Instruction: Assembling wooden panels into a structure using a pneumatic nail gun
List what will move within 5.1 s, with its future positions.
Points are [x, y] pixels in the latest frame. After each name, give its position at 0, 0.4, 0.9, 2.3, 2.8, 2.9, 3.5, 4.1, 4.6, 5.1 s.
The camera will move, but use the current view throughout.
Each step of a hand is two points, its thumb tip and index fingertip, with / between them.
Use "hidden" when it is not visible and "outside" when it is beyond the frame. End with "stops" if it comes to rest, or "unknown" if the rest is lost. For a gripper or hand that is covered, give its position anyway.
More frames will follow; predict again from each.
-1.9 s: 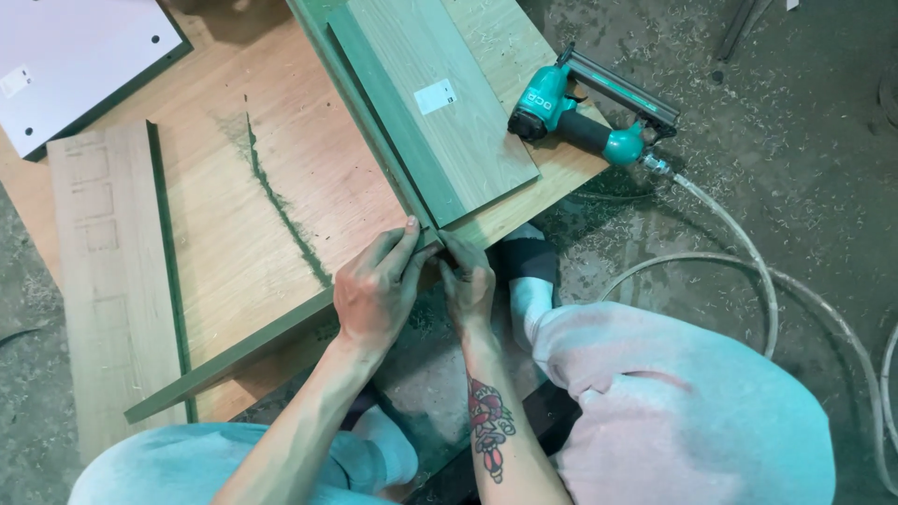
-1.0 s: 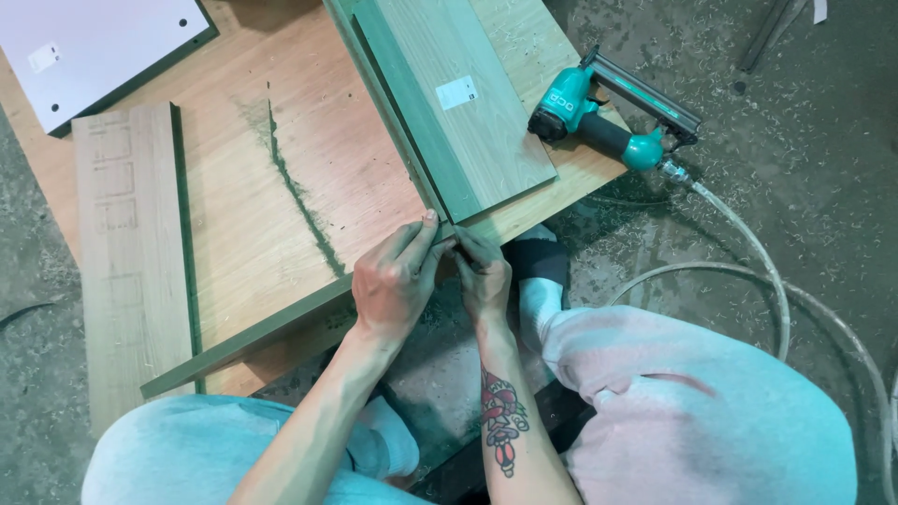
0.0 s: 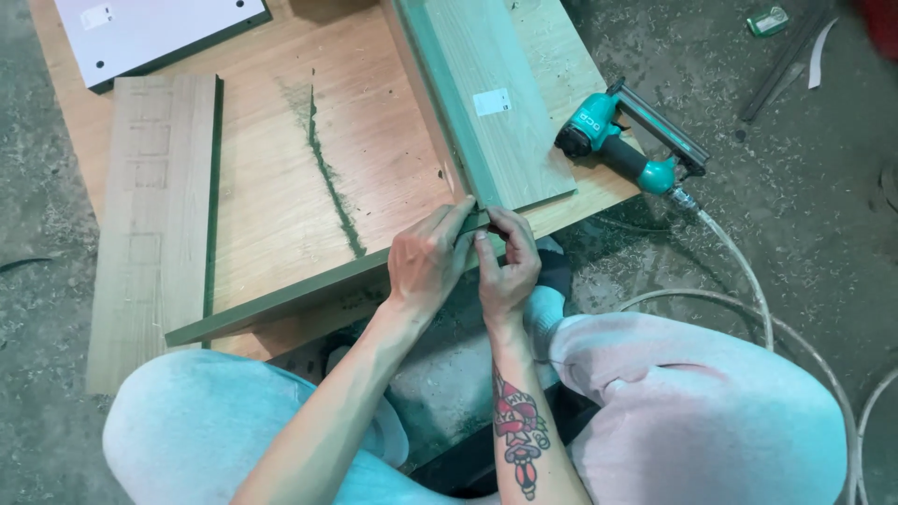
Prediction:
long wooden panel with dark edge: [323, 288] [319, 292] [288, 301] [315, 282] [315, 287] [315, 287] [316, 290] [321, 283] stops
brown wooden panel with small sticker: [438, 101] [421, 98] [415, 109] [417, 88] [420, 97] [421, 98] [426, 108] [437, 116] [436, 116] [448, 134]
left hand: [470, 235]/[472, 202] [469, 238]/[470, 202] [437, 243]/[438, 223] [464, 222]/[458, 205] [462, 213]/[456, 210] [464, 215]/[458, 209] [467, 226]/[458, 212] [468, 226]/[458, 214] [465, 229]/[460, 205] [466, 234]/[442, 202]
right hand: [480, 231]/[487, 212] [477, 229]/[485, 216] [470, 207]/[482, 190] [469, 232]/[471, 219] [468, 227]/[470, 216] [469, 228]/[472, 215] [469, 231]/[470, 213] [474, 231]/[472, 212] [473, 233]/[473, 213] [575, 135]/[575, 111]

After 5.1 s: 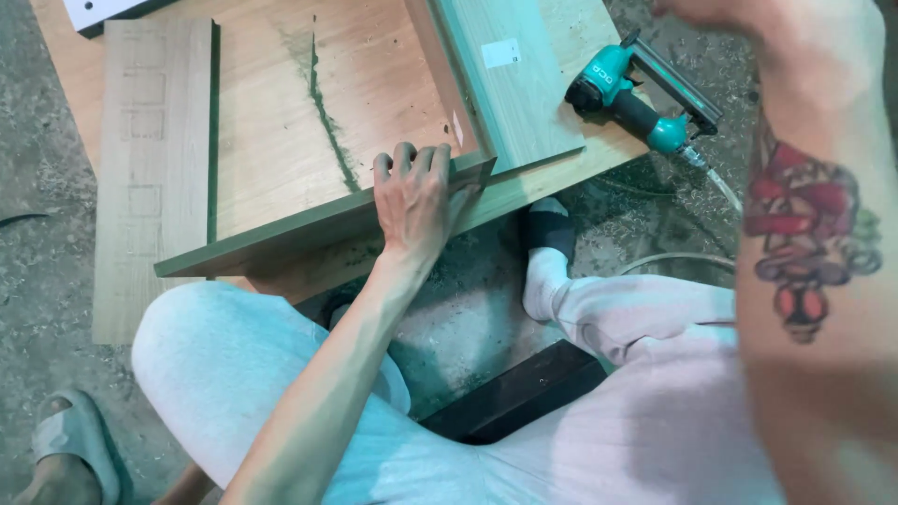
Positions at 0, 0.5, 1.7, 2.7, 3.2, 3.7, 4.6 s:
left hand: [468, 184]/[444, 150] [467, 168]/[451, 156] [454, 170]/[460, 151] [470, 165]/[460, 154] [470, 164]/[459, 157] [477, 168]/[461, 157] [486, 158]/[464, 156]
right hand: [584, 75]/[583, 51] [485, 111]/[481, 130] [487, 133]/[495, 158] [487, 136]/[489, 152] stops

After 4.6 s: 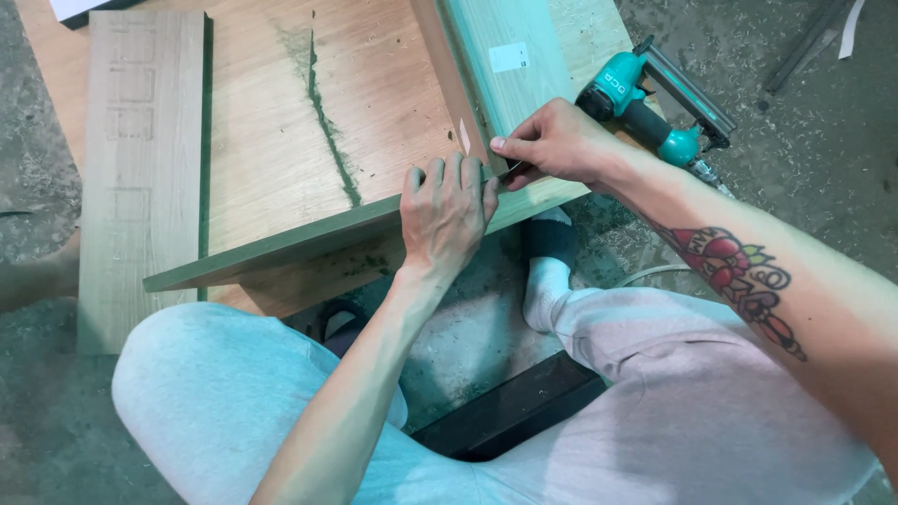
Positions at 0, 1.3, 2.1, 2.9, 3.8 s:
teal pneumatic nail gun: [651, 107] [651, 107] [629, 94] [666, 63] [619, 135]
long wooden panel with dark edge: [326, 247] [326, 243] [326, 243] [328, 235] [331, 226]
left hand: [497, 172]/[473, 169] [485, 177]/[484, 121] [479, 176]/[477, 123] [471, 169]/[477, 120] [487, 181]/[480, 116]
right hand: [500, 148]/[499, 160] [515, 145]/[513, 163] [633, 99]/[635, 97] [663, 95]/[675, 95] [634, 122]/[601, 158]

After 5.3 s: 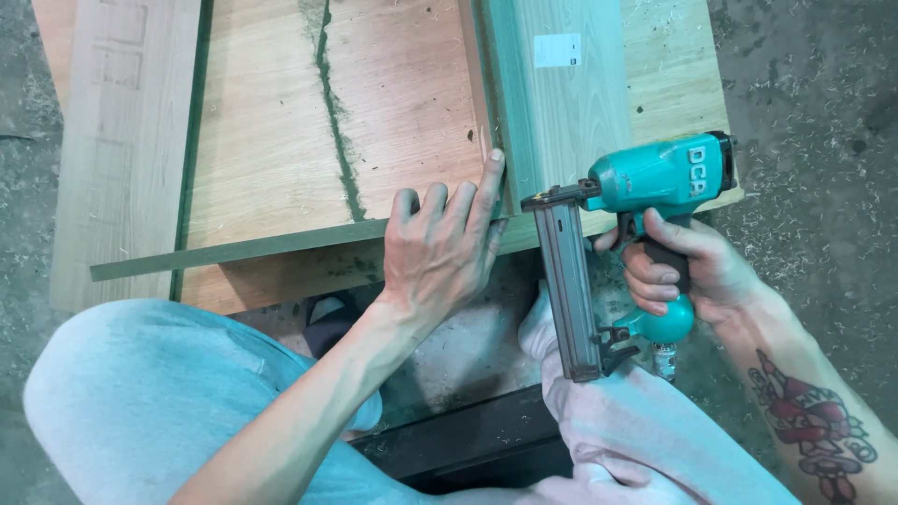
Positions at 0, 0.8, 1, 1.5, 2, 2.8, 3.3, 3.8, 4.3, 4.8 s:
teal pneumatic nail gun: [634, 229] [633, 232] [629, 232] [627, 232] [628, 238] [628, 237] [628, 237] [630, 237] [695, 230] [753, 248]
long wooden panel with dark edge: [302, 251] [298, 249] [299, 249] [297, 248] [294, 250] [293, 250] [291, 250] [292, 251] [291, 252] [312, 266]
left hand: [501, 212]/[492, 146] [503, 207]/[492, 145] [501, 207]/[494, 145] [500, 208]/[492, 145] [503, 210]/[491, 145] [483, 191]/[490, 142] [479, 194]/[491, 141] [478, 193]/[490, 143] [490, 203]/[486, 144] [495, 221]/[505, 170]
right hand: [653, 211]/[605, 243] [647, 214]/[604, 245] [646, 209]/[609, 245] [648, 213]/[609, 245] [651, 218]/[611, 250] [648, 216]/[611, 250] [648, 218]/[608, 246] [646, 220]/[619, 251] [720, 200]/[661, 218] [728, 250]/[700, 235]

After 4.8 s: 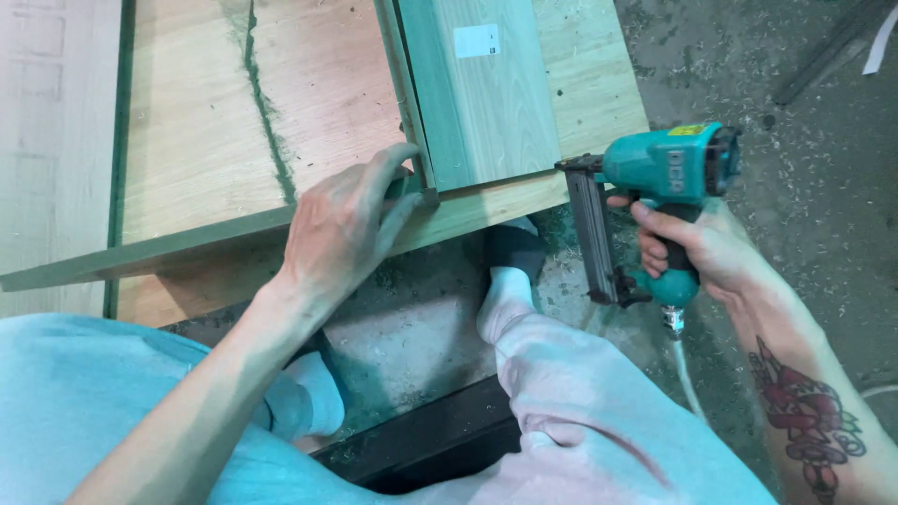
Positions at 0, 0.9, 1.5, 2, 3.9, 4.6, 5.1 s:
teal pneumatic nail gun: [652, 203] [617, 148] [598, 184] [511, 232] hidden hidden hidden
long wooden panel with dark edge: [217, 247] [201, 248] [182, 255] [178, 243] [217, 238] [234, 236] [184, 257]
brown wooden panel with small sticker: [410, 84] [401, 55] [397, 96] [397, 96] [397, 96] [371, 58] [376, 64]
light wood-grain panel with white label: [484, 59] [487, 32] [493, 66] stops
left hand: [411, 198]/[410, 143] [412, 180]/[427, 167] [330, 224]/[327, 170] [287, 236]/[296, 206] [345, 290]/[315, 278] [360, 236]/[362, 244] [354, 241]/[304, 197]
right hand: [638, 211]/[616, 201] [585, 152]/[597, 169] [650, 144]/[624, 192] [515, 203]/[513, 224] unknown

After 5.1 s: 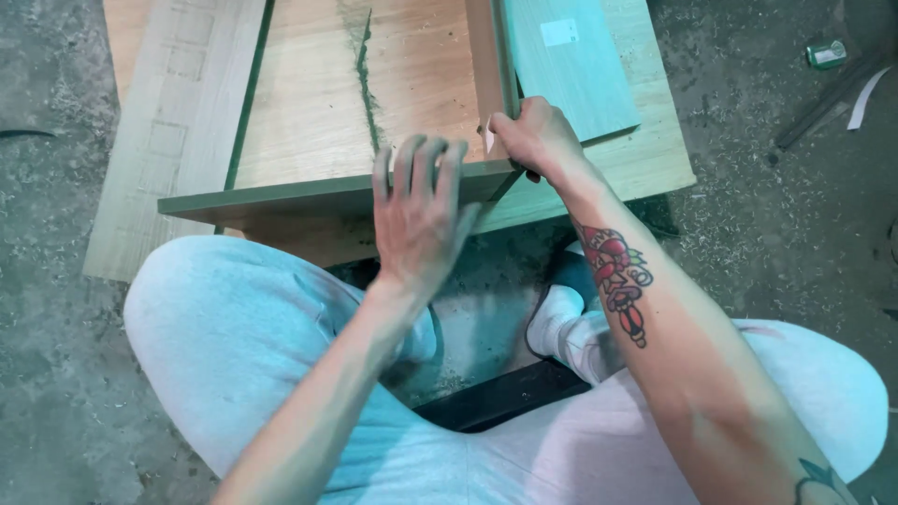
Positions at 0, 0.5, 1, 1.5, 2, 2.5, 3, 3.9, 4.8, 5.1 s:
long wooden panel with dark edge: [337, 203] [336, 197] [339, 196] [337, 195] [338, 195] [338, 194] [337, 197] [341, 194] [352, 192] [368, 199]
brown wooden panel with small sticker: [491, 73] [492, 90] [490, 104] [489, 102] [490, 104] [490, 102] [487, 107] [489, 106] [507, 104] [522, 99]
left hand: [475, 203]/[460, 156] [452, 187]/[458, 177] [456, 189]/[456, 178] [454, 188]/[457, 179] [453, 189]/[458, 178] [457, 189]/[458, 176] [456, 187]/[460, 173] [496, 178]/[537, 126] [504, 174]/[521, 147] [527, 174]/[531, 168]
right hand: [497, 125]/[514, 144] [510, 200]/[513, 177] [484, 210]/[496, 187] [488, 205]/[496, 188] [490, 202]/[494, 186] [485, 202]/[493, 185] [488, 204]/[495, 192] [492, 199]/[497, 181] [577, 166]/[572, 161] unknown

